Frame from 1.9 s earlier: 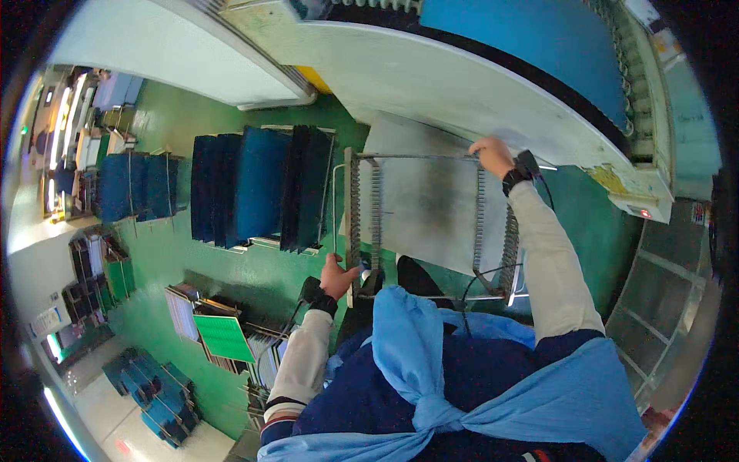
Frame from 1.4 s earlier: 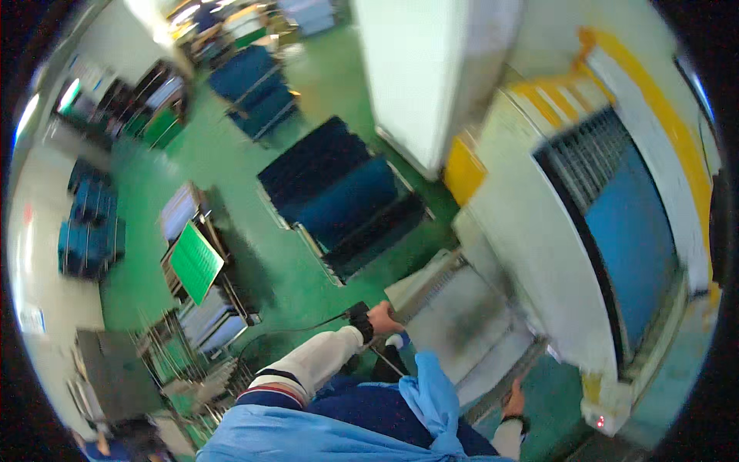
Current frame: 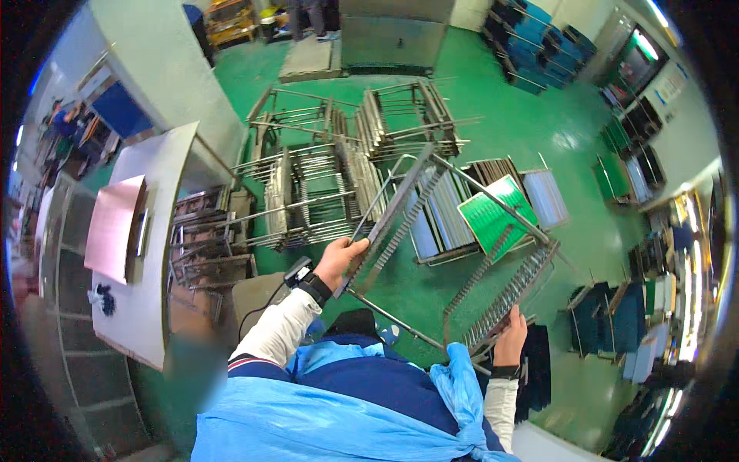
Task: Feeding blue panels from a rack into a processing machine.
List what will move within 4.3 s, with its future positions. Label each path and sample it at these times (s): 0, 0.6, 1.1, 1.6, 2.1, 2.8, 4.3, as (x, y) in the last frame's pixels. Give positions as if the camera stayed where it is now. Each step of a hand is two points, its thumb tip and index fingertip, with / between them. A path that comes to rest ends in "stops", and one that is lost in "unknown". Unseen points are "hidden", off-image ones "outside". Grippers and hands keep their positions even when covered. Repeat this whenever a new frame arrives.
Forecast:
empty slotted metal rack: (448, 254) (326, 151) (294, 185) (303, 192) (316, 171) (316, 171) hidden
left hand: (366, 242)/(364, 250) (233, 174)/(234, 182) (238, 187)/(238, 195) (247, 193)/(239, 193) (259, 161)/(253, 159) (433, 260)/(431, 260) (491, 379)/(485, 375)
right hand: (517, 310)/(508, 319) (398, 136)/(399, 145) (336, 149)/(348, 145) (346, 166)/(359, 165) (424, 229)/(428, 232) (350, 421)/(347, 419) (441, 437)/(437, 436)

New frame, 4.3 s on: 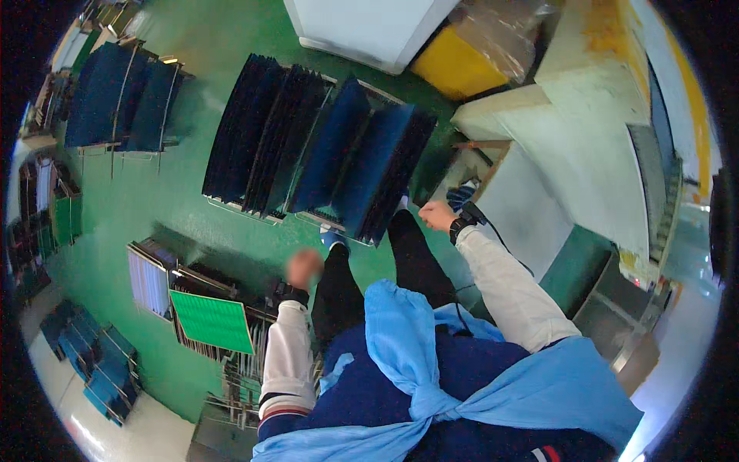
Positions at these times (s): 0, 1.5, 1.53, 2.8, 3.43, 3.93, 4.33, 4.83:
left hand: (315, 249)/(317, 250) (345, 239)/(347, 244) (345, 240)/(347, 245) (348, 229)/(354, 242) (345, 232)/(352, 241) (338, 236)/(344, 244) (322, 240)/(318, 241) (312, 228)/(320, 233)
right hand: (419, 211)/(421, 213) (398, 147)/(408, 147) (398, 146)/(408, 147) (407, 110)/(414, 116) (413, 114)/(419, 119) (410, 108)/(419, 111) (395, 99)/(401, 104) (411, 112)/(417, 107)

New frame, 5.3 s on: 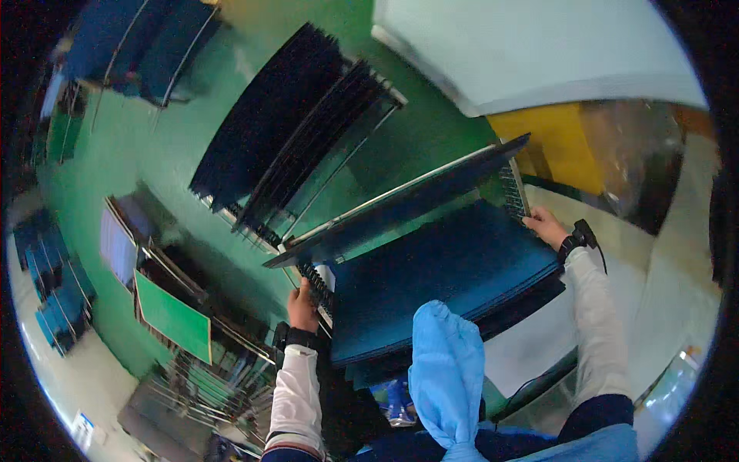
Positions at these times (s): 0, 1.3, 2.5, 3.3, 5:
metal rack loaded with blue panels: (421, 263) (558, 343) (590, 331) (594, 325) (594, 325)
left hand: (304, 279)/(307, 290) (501, 250)/(491, 263) (573, 290)/(566, 283) (426, 370)/(423, 365) (474, 357)/(469, 356)
right hand: (525, 219)/(529, 220) (569, 374)/(559, 374) (610, 379)/(607, 376) (605, 373)/(602, 368) (665, 375)/(670, 371)

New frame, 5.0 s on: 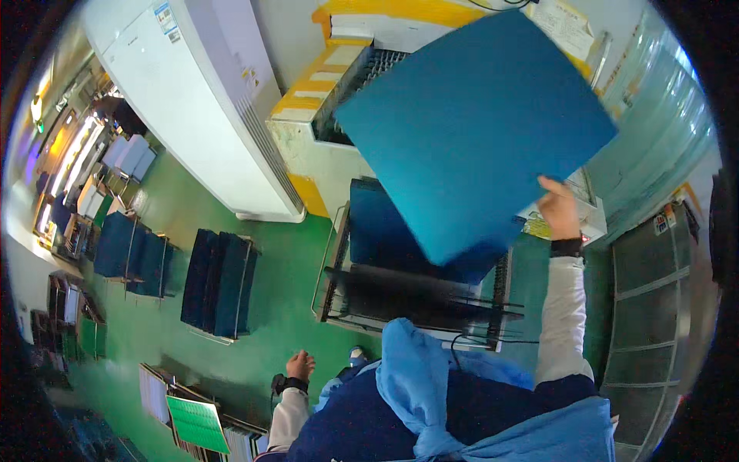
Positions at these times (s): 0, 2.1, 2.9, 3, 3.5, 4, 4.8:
blue panel: (473, 133) (446, 71) stops
blue panel: hidden hidden (400, 283) (399, 281) (400, 283) (397, 285) (452, 175)
left hand: (303, 350)/(306, 354) (303, 352)/(306, 354) (306, 353)/(309, 356) (304, 356)/(307, 360) (302, 366)/(306, 369) (302, 369)/(306, 371) (300, 360)/(304, 363)
right hand: (543, 189)/(542, 176) (466, 138)/(470, 133) (438, 297)/(439, 292) (438, 294)/(441, 290) (440, 290)/(442, 289) (436, 292)/(439, 289) (564, 183)/(567, 187)

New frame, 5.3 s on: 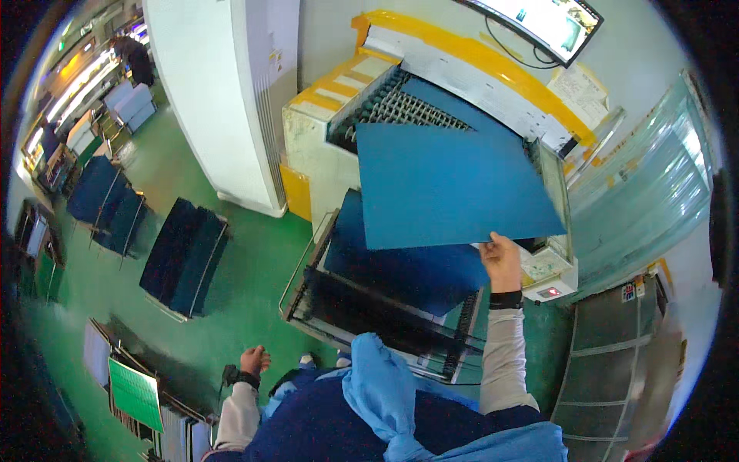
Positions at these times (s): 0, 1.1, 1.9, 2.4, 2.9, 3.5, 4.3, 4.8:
blue panel: (450, 187) (439, 163) (458, 128) stops
blue panel: hidden hidden hidden (377, 296) (377, 296) (378, 294) (410, 268) (539, 168)
left hand: (261, 347)/(263, 351) (260, 355)/(262, 359) (262, 357)/(264, 359) (268, 354)/(271, 358) (257, 367)/(260, 371) (255, 368)/(258, 372) (259, 355)/(261, 359) (261, 341)/(263, 345)
right hand: (494, 233)/(498, 239) (424, 192)/(435, 172) (432, 192)/(440, 179) (410, 310)/(413, 309) (412, 309)/(414, 310) (411, 313)/(414, 313) (456, 274)/(458, 273) (566, 279)/(573, 265)

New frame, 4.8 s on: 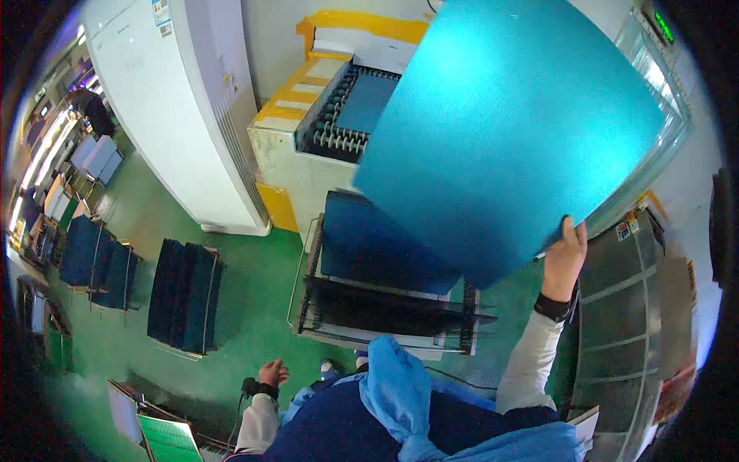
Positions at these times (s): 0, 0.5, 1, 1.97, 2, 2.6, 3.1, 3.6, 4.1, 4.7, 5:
blue panel: (508, 133) (413, 224) (416, 213) (422, 186) (421, 186) (421, 180) (424, 178) (424, 174) (424, 169) stops
right hand: (557, 232)/(561, 217) (435, 282)/(433, 284) (415, 274)/(409, 276) (419, 241)/(414, 235) (419, 240)/(414, 235) (421, 231)/(417, 234) (421, 229)/(414, 230) (421, 223)/(417, 225) (422, 215)/(421, 219) (423, 210)/(419, 212) (422, 209)/(419, 211)

